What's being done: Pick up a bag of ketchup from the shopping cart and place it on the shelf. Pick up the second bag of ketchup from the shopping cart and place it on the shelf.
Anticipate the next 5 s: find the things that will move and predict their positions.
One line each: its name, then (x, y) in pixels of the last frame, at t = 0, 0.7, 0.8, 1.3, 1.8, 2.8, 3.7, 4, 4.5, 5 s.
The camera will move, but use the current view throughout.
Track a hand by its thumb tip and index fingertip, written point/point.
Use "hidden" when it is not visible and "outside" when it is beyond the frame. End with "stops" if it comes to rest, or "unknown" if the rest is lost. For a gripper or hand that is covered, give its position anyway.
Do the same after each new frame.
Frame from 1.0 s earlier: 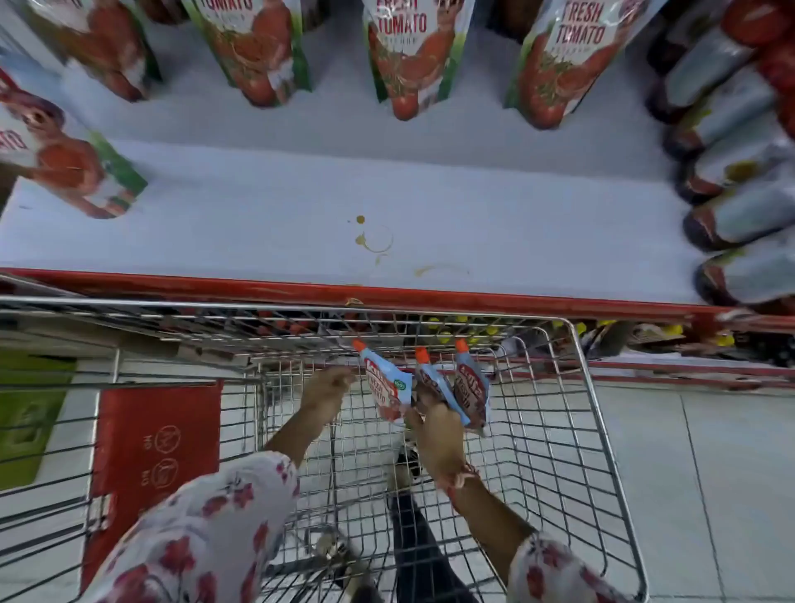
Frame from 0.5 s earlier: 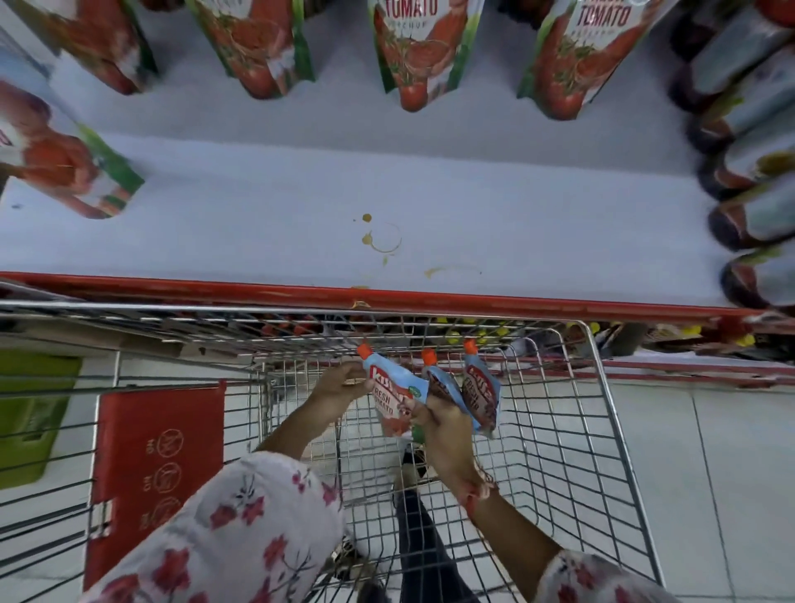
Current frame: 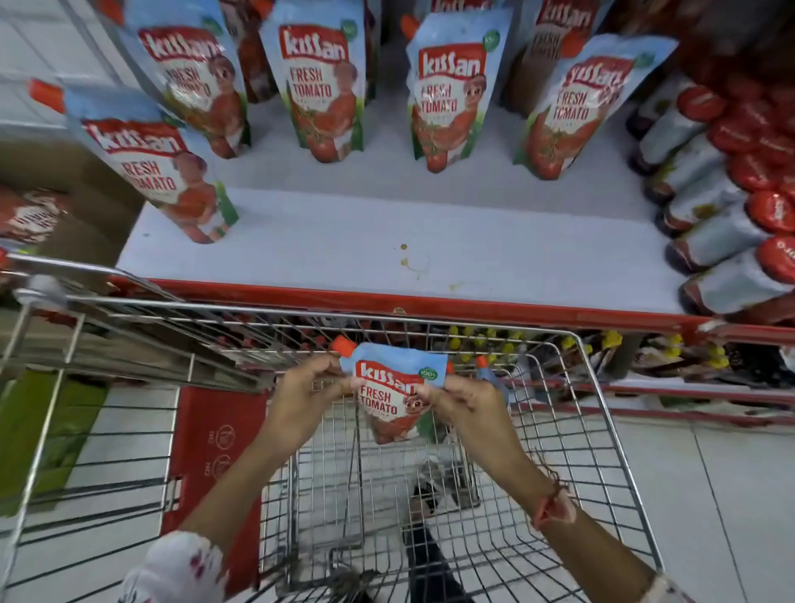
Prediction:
Kissan ketchup pouch: (391, 390) (308, 167) (306, 163) (310, 175) stops
Kissan ketchup pouch: (452, 373) (452, 373) (452, 373) (452, 373) (452, 373) (454, 395) (491, 300) (511, 187) (472, 170) (465, 179)
left hand: (360, 383)/(360, 375) (249, 145)/(247, 138) (249, 136)/(249, 129) (261, 154)/(259, 157) (345, 283)/(332, 261) (439, 386)/(439, 361) (456, 269)/(452, 273) (478, 155)/(477, 153) (447, 145)/(440, 147) (436, 167)/(431, 160)
right hand: (422, 387)/(413, 385) (351, 151)/(339, 144) (346, 146)/(338, 139) (342, 158)/(341, 165) (399, 281)/(395, 273) (470, 400)/(476, 399) (524, 316)/(526, 276) (543, 203)/(542, 199) (491, 183)/(499, 178) (484, 188)/(484, 183)

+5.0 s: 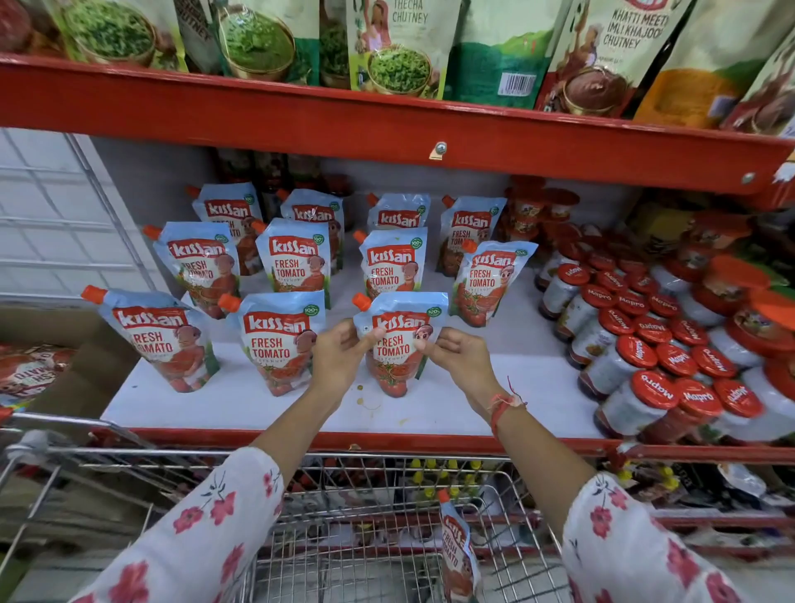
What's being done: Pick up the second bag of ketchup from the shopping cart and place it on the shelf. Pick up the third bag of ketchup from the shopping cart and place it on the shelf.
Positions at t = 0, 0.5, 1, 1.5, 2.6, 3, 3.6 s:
Kissan ketchup pouch: (457, 551) (457, 551) (457, 551) (458, 545) (498, 435) (512, 342) (506, 345)
left hand: (379, 331)/(376, 325) (386, 417)/(376, 400) (417, 533)/(421, 523) (437, 547)/(438, 530) (488, 452)/(476, 419) (503, 349)/(486, 333) (493, 352)/(480, 337)
right hand: (417, 344)/(418, 339) (444, 418)/(447, 412) (472, 586)/(489, 556) (476, 558)/(474, 539) (541, 428)/(522, 429) (549, 338)/(532, 342) (540, 342)/(525, 345)

